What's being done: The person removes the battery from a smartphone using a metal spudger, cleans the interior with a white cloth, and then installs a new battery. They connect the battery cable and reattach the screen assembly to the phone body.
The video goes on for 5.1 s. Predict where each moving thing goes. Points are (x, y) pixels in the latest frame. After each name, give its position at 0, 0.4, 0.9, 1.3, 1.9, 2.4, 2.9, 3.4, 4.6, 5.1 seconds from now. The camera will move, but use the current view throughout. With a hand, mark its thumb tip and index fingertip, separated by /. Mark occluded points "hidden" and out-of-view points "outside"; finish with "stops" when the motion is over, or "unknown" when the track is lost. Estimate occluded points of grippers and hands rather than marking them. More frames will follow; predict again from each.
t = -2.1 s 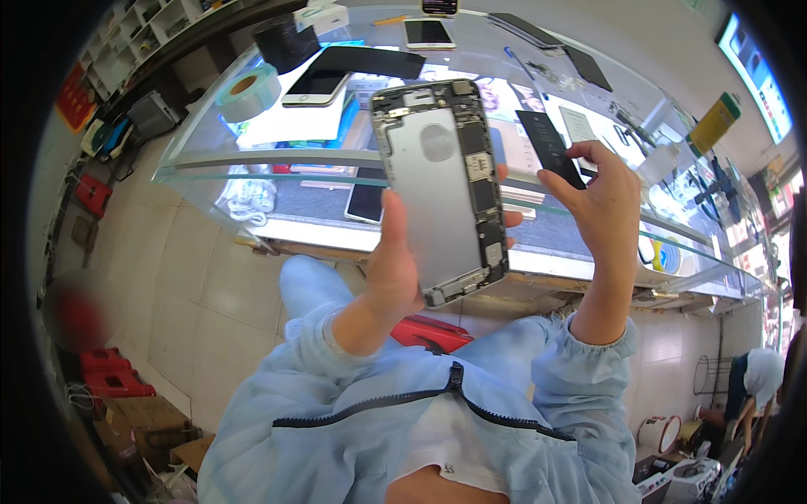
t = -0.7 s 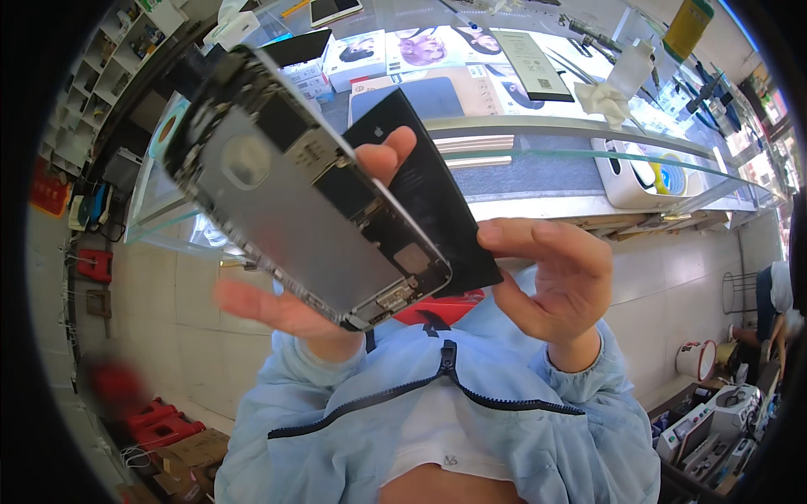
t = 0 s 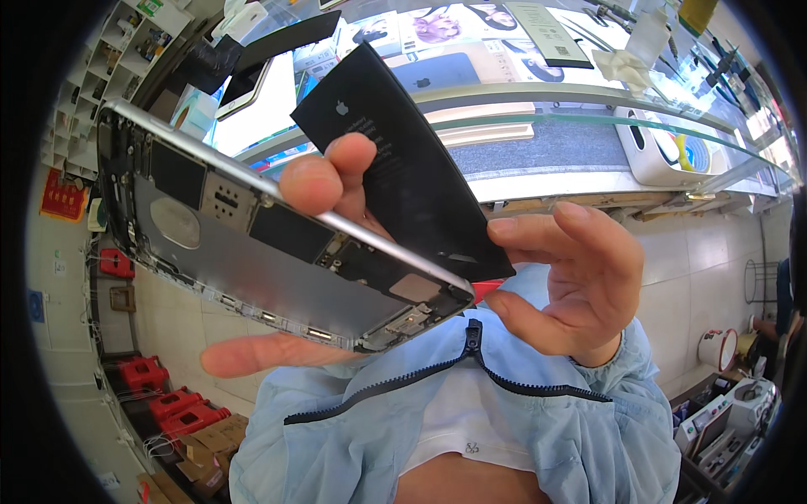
open silver phone body: (271, 239) (261, 279) (273, 250) (389, 146) (454, 174) (467, 177) (456, 177) (443, 174) (448, 184) (442, 184)
black phone battery: (403, 170) (402, 173) (406, 162) (544, 128) (475, 176) (469, 192) (456, 193) (440, 191) (448, 201) (442, 201)
left hand: (225, 376)/(252, 194) (258, 424)/(289, 285) (261, 392)/(281, 218) (382, 176)/(409, 110) (465, 181)/(468, 138) (470, 187)/(476, 140) (461, 187)/(463, 136) (455, 193)/(454, 150) (463, 200)/(463, 157) (461, 208)/(452, 152)
right hand: (492, 285)/(548, 193) (512, 247)/(553, 196) (505, 222)/(508, 197) (584, 178)/(590, 158) (544, 211)/(544, 195) (521, 227)/(527, 207) (501, 253)/(559, 164) (505, 246)/(527, 162) (526, 216)/(522, 151) (518, 217)/(519, 151)

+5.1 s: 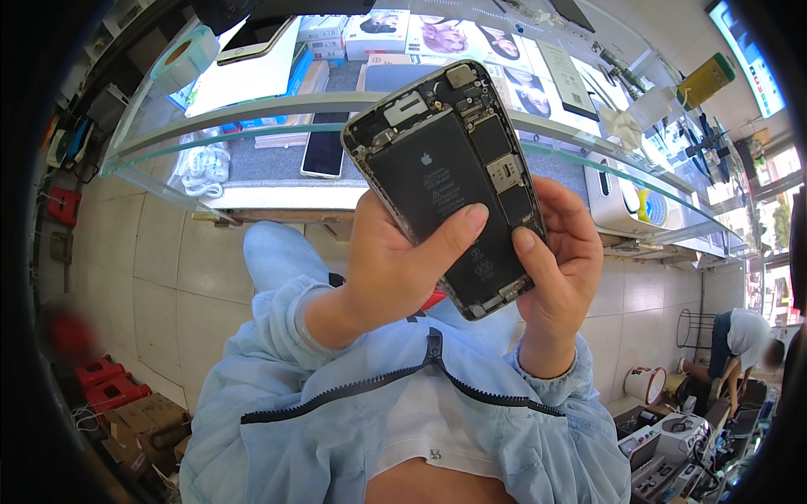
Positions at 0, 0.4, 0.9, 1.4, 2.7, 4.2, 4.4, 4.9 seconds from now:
open silver phone body: (449, 189) (445, 186) (415, 150) (434, 113) (433, 102) stops
black phone battery: (446, 205) (441, 204) (407, 161) (423, 115) (426, 105) stops
black phone screen assembly: (315, 6) (315, 6) (315, 6) (315, 6) outside outside stops
left hand: (476, 216)/(477, 162) (473, 215)/(473, 164) (421, 156)/(420, 114) (418, 159)/(443, 191) outside (405, 10)/(407, 12) (408, 6)/(413, 9) (410, 5)/(416, 8)
right hand: (518, 235)/(529, 176) (519, 238)/(529, 176) (426, 273)/(478, 176) (427, 195)/(479, 121) outside (473, 51)/(464, 36) (471, 52)/(460, 34) (473, 52)/(457, 35)

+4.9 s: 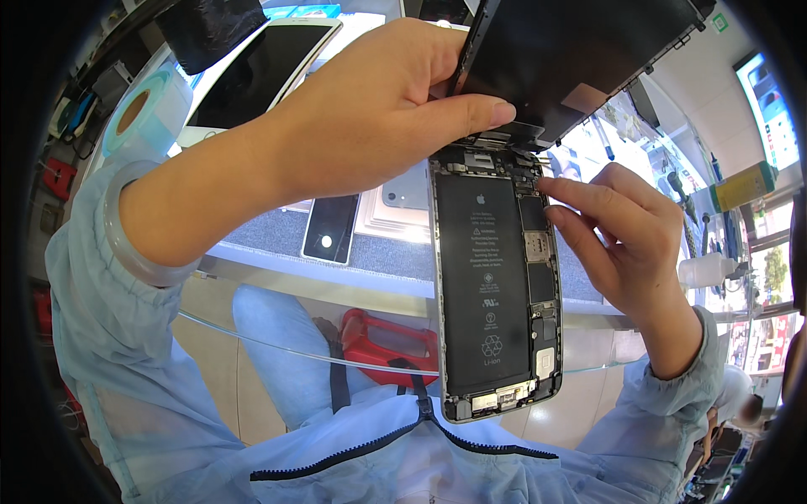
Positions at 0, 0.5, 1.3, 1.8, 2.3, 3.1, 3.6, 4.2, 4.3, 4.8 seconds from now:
black phone screen assembly: (567, 58) (578, 67) (569, 56) (576, 62) (572, 66) (567, 62) (575, 62) (580, 59) (584, 63) (580, 55)
left hand: (510, 130)/(508, 122) (503, 130)/(499, 122) (501, 117)/(505, 109) (507, 131)/(506, 123) (502, 131)/(500, 117) (498, 131)/(492, 119) (508, 124)/(501, 114) (517, 126)/(511, 121) (520, 128)/(512, 120) (526, 120)/(523, 113)
right hand: (563, 208)/(554, 185) (560, 201)/(552, 176) (570, 198)/(547, 178) (569, 202)/(545, 184) (568, 197)/(542, 184) (573, 193)/(555, 184) (561, 195)/(552, 180) (555, 191)/(556, 178) (556, 192)/(557, 179) (562, 188)/(562, 183)

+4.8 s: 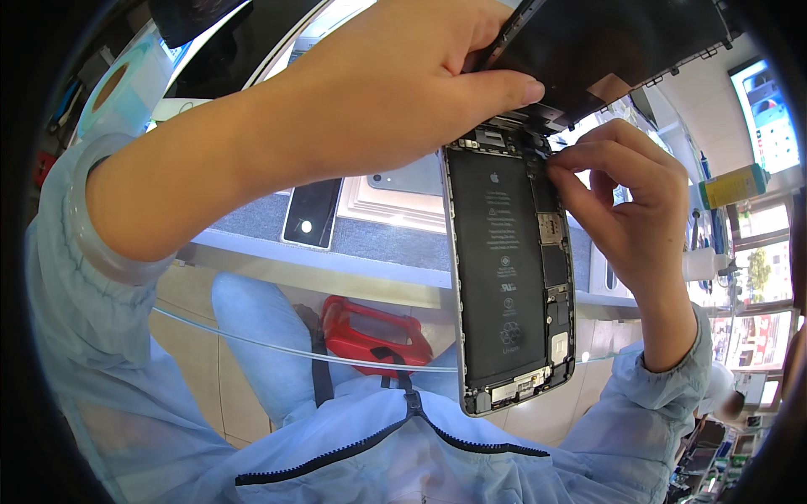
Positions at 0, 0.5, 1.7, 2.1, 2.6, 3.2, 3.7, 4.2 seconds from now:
black phone screen assembly: (603, 42) (601, 44) (580, 39) (581, 37) (582, 39) (580, 39) stops
left hand: (542, 100)/(534, 94) (538, 107)/(527, 99) (523, 101)/(514, 95) (523, 103)/(520, 94) (526, 104)/(523, 96) (519, 105)/(515, 99) (520, 103)/(518, 92) (522, 105)/(517, 99)
right hand: (565, 173)/(567, 168) (574, 189)/(563, 171) (565, 178)/(561, 165) (570, 184)/(565, 167) (569, 182)/(567, 171) (572, 172)/(567, 163) (574, 185)/(562, 172) (576, 170)/(570, 161)

